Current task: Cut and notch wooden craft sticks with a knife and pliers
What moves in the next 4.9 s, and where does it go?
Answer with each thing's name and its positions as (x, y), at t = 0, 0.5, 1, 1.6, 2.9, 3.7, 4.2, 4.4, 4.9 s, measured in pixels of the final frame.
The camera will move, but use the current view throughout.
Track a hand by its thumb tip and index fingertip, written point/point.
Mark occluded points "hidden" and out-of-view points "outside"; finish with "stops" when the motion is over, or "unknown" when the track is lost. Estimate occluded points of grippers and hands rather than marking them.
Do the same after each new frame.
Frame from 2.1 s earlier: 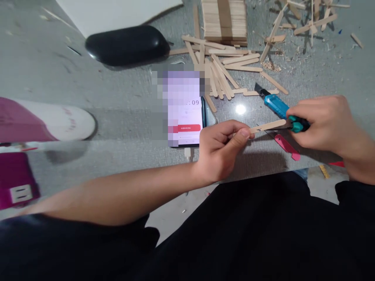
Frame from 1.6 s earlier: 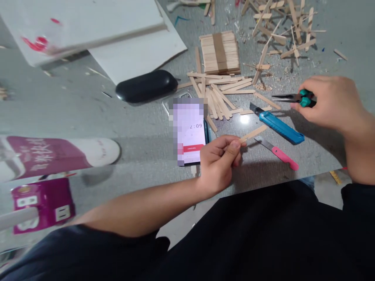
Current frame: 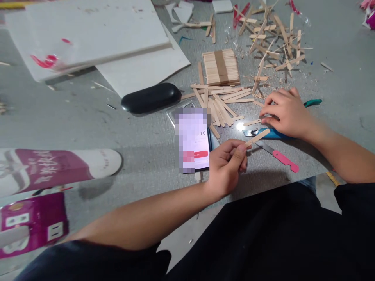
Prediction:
notched wooden craft stick: (250, 143) (243, 141) (244, 143) (247, 148) (254, 155) (255, 156) (256, 155) (255, 151) (257, 160)
notched wooden craft stick: (259, 122) (260, 134) (262, 139) (263, 144) (266, 157) (267, 158) (269, 157) (270, 152) (269, 161)
left hand: (250, 142)/(249, 151) (245, 142)/(244, 152) (245, 144)/(244, 154) (248, 147)/(248, 164) (261, 159)/(252, 176) (261, 161)/(252, 178) (259, 161)/(250, 140) (261, 164)/(254, 137) (259, 167)/(263, 150)
right hand: (263, 115)/(261, 116) (261, 132)/(266, 134) (264, 137)/(269, 138) (265, 141)/(272, 143) (266, 152)/(272, 161) (266, 156)/(270, 164) (266, 155)/(271, 162) (266, 152)/(268, 159) (260, 162)/(268, 169)

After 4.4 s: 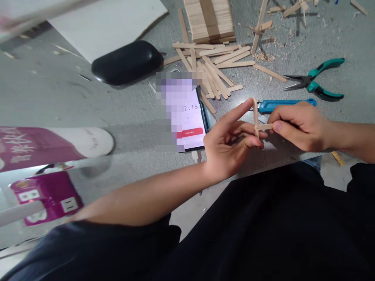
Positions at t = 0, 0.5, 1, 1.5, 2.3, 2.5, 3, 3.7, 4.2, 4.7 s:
notched wooden craft stick: (256, 125) (258, 136) (258, 142) (260, 131) (264, 144) (263, 142) (257, 138) (259, 141) (263, 142) (266, 140)
notched wooden craft stick: (274, 126) (273, 137) (270, 144) (272, 131) (271, 143) (270, 140) (265, 136) (260, 142) (259, 146) (262, 144)
left hand: (263, 141)/(254, 108) (261, 144)/(266, 123) (261, 159)/(265, 129) (260, 140)/(259, 136) (287, 160)/(266, 161) (286, 158)/(267, 158) (274, 146)/(262, 156) (276, 151)/(266, 160) (286, 156)/(266, 162) (285, 160)/(268, 158)
right hand: (269, 128)/(271, 136) (262, 139)/(272, 147) (261, 146)/(270, 157) (261, 132)/(274, 141) (264, 145)/(268, 156) (262, 142)/(268, 153) (267, 132)/(283, 141) (266, 139)/(275, 152) (260, 146)/(270, 160) (266, 140)/(270, 146)

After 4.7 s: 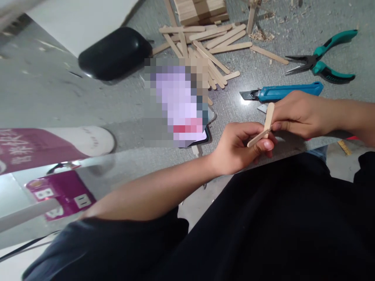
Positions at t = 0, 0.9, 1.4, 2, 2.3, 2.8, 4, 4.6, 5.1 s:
notched wooden craft stick: (267, 130) (264, 137) (261, 129) (263, 123) (261, 109) (257, 121) (266, 109) stops
notched wooden craft stick: (263, 135) (260, 141) (258, 131) (259, 127) (261, 112) (266, 123) (265, 114) (262, 114) (258, 113)
wooden craft stick cross: (253, 7) (253, 7) (253, 7) (253, 7) (253, 7) (253, 7) (253, 7) (253, 7) (239, 5)
left hand: (288, 150)/(271, 149) (273, 148)/(263, 158) (269, 137)/(262, 151) (268, 128)/(263, 135) (257, 126)/(256, 111) (256, 126)/(255, 133) (259, 108)/(253, 107) (255, 112)/(251, 111) (253, 114)/(253, 105)
right hand: (267, 130)/(271, 137) (278, 133)/(272, 138) (267, 129)/(273, 135) (271, 121)/(265, 126) (276, 110)/(276, 113) (272, 119)/(284, 124) (274, 83)/(271, 86) (264, 11)/outside (268, 17)/(267, 20)

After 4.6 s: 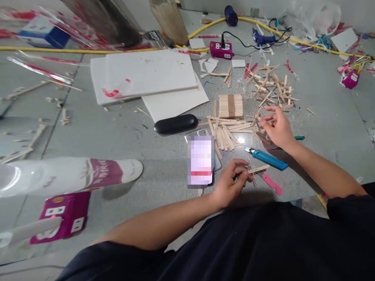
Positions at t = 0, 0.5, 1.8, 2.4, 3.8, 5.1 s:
notched wooden craft stick: (254, 171) (254, 170) hidden (246, 158) stops
notched wooden craft stick: (252, 172) (249, 171) hidden (248, 161) stops
wooden craft stick cross: (257, 116) (249, 120) stops
right hand: (260, 121)/(263, 115) (262, 125)/(261, 125) (263, 138)/(266, 138) (267, 139)/(269, 139) (263, 168)/(263, 161) (261, 155)/(265, 158)

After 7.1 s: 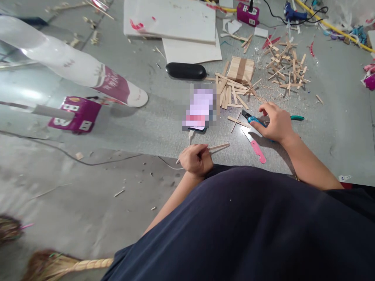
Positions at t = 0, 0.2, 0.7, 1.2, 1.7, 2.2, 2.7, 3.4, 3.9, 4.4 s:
blue utility knife: (257, 123) (257, 125) (258, 126) (260, 124) (269, 128) (277, 132) (262, 120) stops
pink folding knife: (255, 146) (255, 146) (255, 146) (255, 146) (255, 146) (255, 146) (255, 146) (258, 145) (250, 117) (244, 112)
plain wooden craft stick: (214, 149) (224, 147) (232, 135) (233, 130) (252, 108) (245, 122) (237, 138) (247, 130) (240, 133) (235, 129)
left hand: (209, 147)/(210, 145) (217, 146)/(220, 147) (223, 136)/(223, 140) (226, 130)/(226, 134) (229, 119)/(231, 119) (201, 115)/(203, 120) (231, 138)/(231, 140) (248, 128)/(243, 133) (241, 131)/(239, 139) (238, 128)/(235, 136)
right hand: (250, 122)/(259, 115) (254, 117)/(260, 113) (239, 127)/(244, 127) (248, 120)/(249, 125) (257, 114)/(253, 116) (239, 124)/(240, 126) (260, 123)/(263, 121) (253, 144)/(256, 147) (253, 125)/(256, 129) (245, 133)/(247, 130)

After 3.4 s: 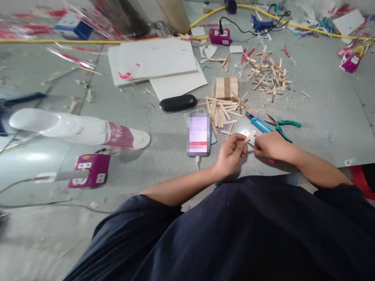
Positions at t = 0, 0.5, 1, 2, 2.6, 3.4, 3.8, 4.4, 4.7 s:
blue utility knife: (262, 126) (262, 126) (262, 126) (262, 126) (262, 126) (262, 126) (257, 125) (251, 132) (254, 137)
pink folding knife: (261, 151) (244, 127) (238, 123) (259, 129) (258, 118) (279, 109) stops
plain wooden craft stick: (247, 140) (241, 145) (236, 142) (247, 142) (243, 139) (241, 137) (239, 135) (234, 130) (236, 133)
left hand: (248, 140)/(245, 144) (242, 144)/(242, 150) (238, 141)/(237, 149) (255, 151)/(247, 131) (249, 146)/(242, 135) (244, 139)/(240, 140) (242, 138)/(240, 135) (238, 135)/(235, 130) (241, 140)/(236, 132)
right hand: (256, 150)/(260, 152) (252, 134)/(255, 136) (246, 144)/(247, 140) (244, 129)/(255, 135) (255, 120)/(259, 126) (276, 107)/(279, 111) (254, 131)/(255, 125) (249, 137)/(248, 139) (245, 140)/(251, 143)

